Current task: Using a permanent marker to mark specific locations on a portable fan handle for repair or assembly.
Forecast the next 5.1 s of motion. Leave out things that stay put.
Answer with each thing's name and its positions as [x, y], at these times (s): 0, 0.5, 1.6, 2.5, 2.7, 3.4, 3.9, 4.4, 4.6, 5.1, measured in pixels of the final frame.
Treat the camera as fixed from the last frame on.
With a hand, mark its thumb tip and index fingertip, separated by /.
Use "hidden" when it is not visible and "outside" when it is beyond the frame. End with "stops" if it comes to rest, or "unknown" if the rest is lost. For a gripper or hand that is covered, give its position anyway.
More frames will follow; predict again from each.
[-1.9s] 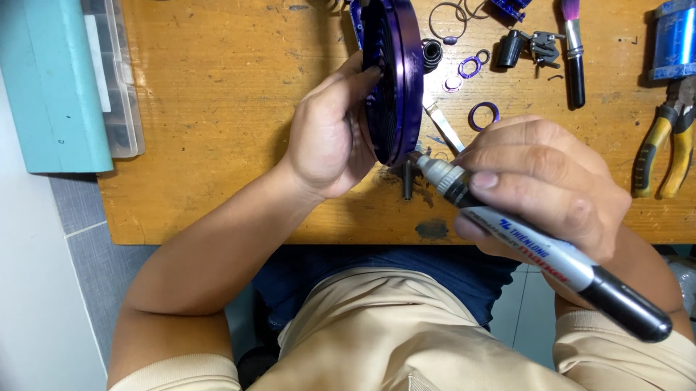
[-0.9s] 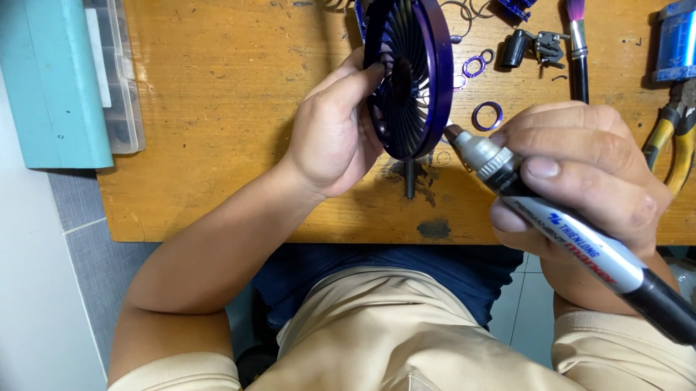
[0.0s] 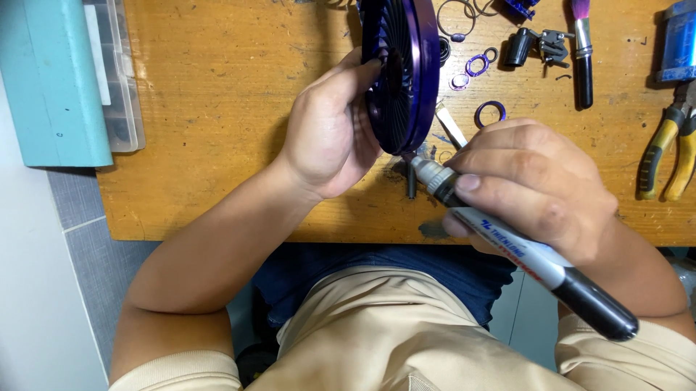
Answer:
purple fan housing with handle: [400, 70] [407, 47] [426, 69] [428, 70] [427, 67] [430, 63] [434, 64] [433, 62] [430, 60] [430, 53]
black and silver permanent marker: [520, 248] [594, 261] [662, 211] [640, 231] [613, 240] [594, 251] [630, 220] [610, 236] [588, 240] [538, 249]
left hand: [378, 64]/[407, 53] [373, 52]/[402, 24] [404, 118]/[429, 97] [407, 118]/[430, 97] [406, 117]/[428, 96] [407, 114]/[423, 105] [411, 114]/[430, 93] [409, 111]/[427, 95] [407, 110]/[424, 99] [406, 106]/[421, 98]
right hand: [442, 217]/[465, 185] [517, 239]/[565, 201] [568, 189]/[616, 134] [534, 198]/[582, 162] [508, 213]/[553, 173] [498, 225]/[530, 189] [531, 184]/[586, 144] [511, 203]/[560, 168] [493, 213]/[537, 174] [459, 218]/[493, 185]

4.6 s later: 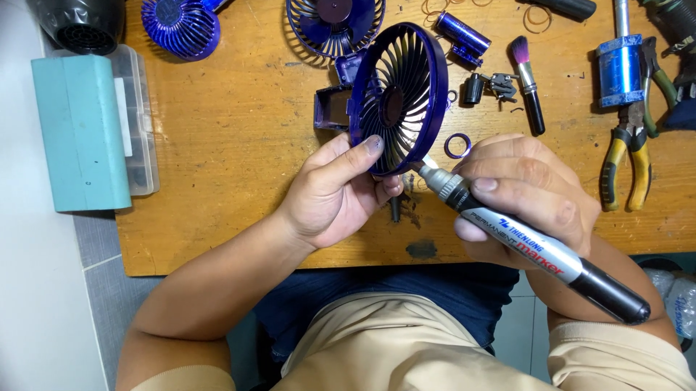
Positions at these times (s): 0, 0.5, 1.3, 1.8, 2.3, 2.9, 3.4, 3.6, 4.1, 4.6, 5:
purple fan housing with handle: [394, 104] [392, 99] [395, 109] [404, 141] [359, 117] [358, 121] [357, 118] [361, 121] [365, 120] [363, 113] [360, 107]
black and silver permanent marker: [529, 241] [494, 253] [549, 138] [557, 179] outside [587, 78] [558, 94] [535, 112] [525, 139] [516, 161] [502, 173]
left hand: [379, 145]/[393, 135] [377, 142]/[390, 135] [410, 168]/[419, 171] [361, 147]/[326, 25] [345, 124]/[372, 107] [346, 123]/[363, 107] [346, 123]/[364, 113] [350, 125]/[371, 111] [352, 127]/[369, 109] [347, 121]/[370, 105] [342, 113]/[367, 102]
right hand: [454, 225]/[481, 190] [429, 232]/[450, 201] [458, 157]/[545, 103] [460, 193]/[558, 161] [674, 140]/outside [472, 117]/[475, 57] [448, 133]/[447, 70] [426, 142]/[431, 79] [413, 147]/[421, 97] [407, 163]/[414, 115] [398, 168]/[402, 127]

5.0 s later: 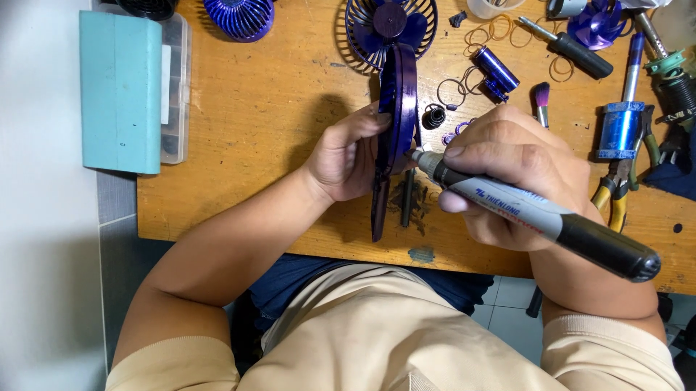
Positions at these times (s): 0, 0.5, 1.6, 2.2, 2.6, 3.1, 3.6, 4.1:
purple fan housing with handle: [398, 119] [395, 115] [406, 124] [398, 116] [408, 121] [402, 113] [400, 111] [391, 99]
black and silver permanent marker: [531, 212] [563, 214] [557, 203] [508, 221] [561, 189] [514, 217] [528, 204] [493, 217]
left hand: [381, 121]/[405, 115] [378, 122]/[404, 114] [394, 127]/[415, 116] [387, 119]/[414, 116] [393, 124]/[413, 112] [390, 116]/[409, 103] [388, 113]/[407, 113] [376, 103]/[401, 111]
right hand: [441, 189]/[453, 156] [471, 208]/[476, 163] [459, 179]/[479, 134] [436, 203]/[445, 177] [466, 171]/[493, 122] [440, 198]/[442, 168] [438, 175]/[456, 142] [417, 197]/[433, 158]

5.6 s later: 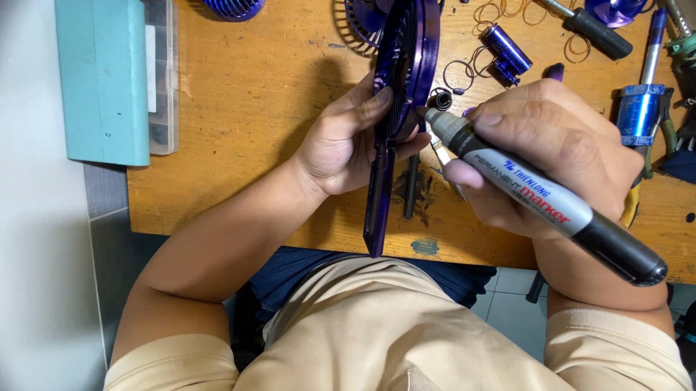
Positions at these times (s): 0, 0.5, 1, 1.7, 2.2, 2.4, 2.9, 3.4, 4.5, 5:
purple fan housing with handle: [405, 87] [396, 83] [401, 86] [394, 79] [405, 91] [408, 95] [415, 99] [410, 92] [405, 86] [400, 85]
black and silver permanent marker: [539, 195] [515, 212] [533, 187] [491, 197] [572, 181] [580, 179] [576, 169] [556, 211] [527, 206] [521, 194]
left hand: [387, 97]/[404, 78] [379, 89]/[401, 76] [384, 91]/[405, 75] [377, 80]/[395, 78] [387, 95]/[402, 51] [389, 99]/[397, 43] [394, 105]/[402, 46] [391, 96]/[398, 39] [387, 93]/[406, 79] [387, 93]/[407, 79]
right hand: [445, 156]/[485, 125] [427, 180]/[453, 147] [446, 149]/[488, 113] [414, 171]/[440, 140] [491, 152]/[538, 101] [493, 148]/[539, 94] [490, 133]/[544, 88] [456, 164]/[496, 127] [439, 170]/[475, 132] [433, 176]/[475, 124]

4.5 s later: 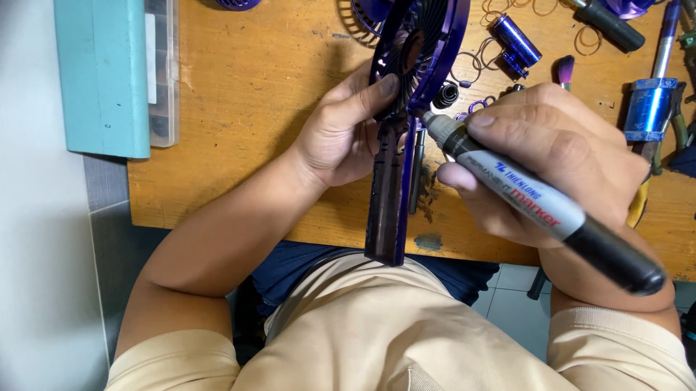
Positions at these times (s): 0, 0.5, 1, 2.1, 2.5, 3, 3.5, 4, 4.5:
purple fan housing with handle: [411, 78] [407, 78] [402, 76] [425, 90] [426, 91] [419, 90] [398, 75] [400, 73] [411, 89]
black and silver permanent marker: [537, 202] [531, 189] [528, 191] [650, 160] [591, 162] [590, 201] [508, 223] [507, 214] [473, 204]
left hand: [393, 86]/[412, 72] [392, 86]/[413, 72] [388, 83]/[404, 67] [413, 97]/[406, 70] [418, 99]/[408, 71] [410, 88]/[403, 58] [386, 67]/[377, 46] [385, 66]/[374, 48] [400, 74]/[391, 53]
right hand: [446, 165]/[485, 126] [440, 170]/[485, 117] [441, 167]/[480, 122] [592, 145]/[625, 101] [553, 154]/[573, 119] [542, 189]/[559, 151] [464, 223]/[480, 199] [449, 211]/[461, 177] [421, 194]/[444, 166]

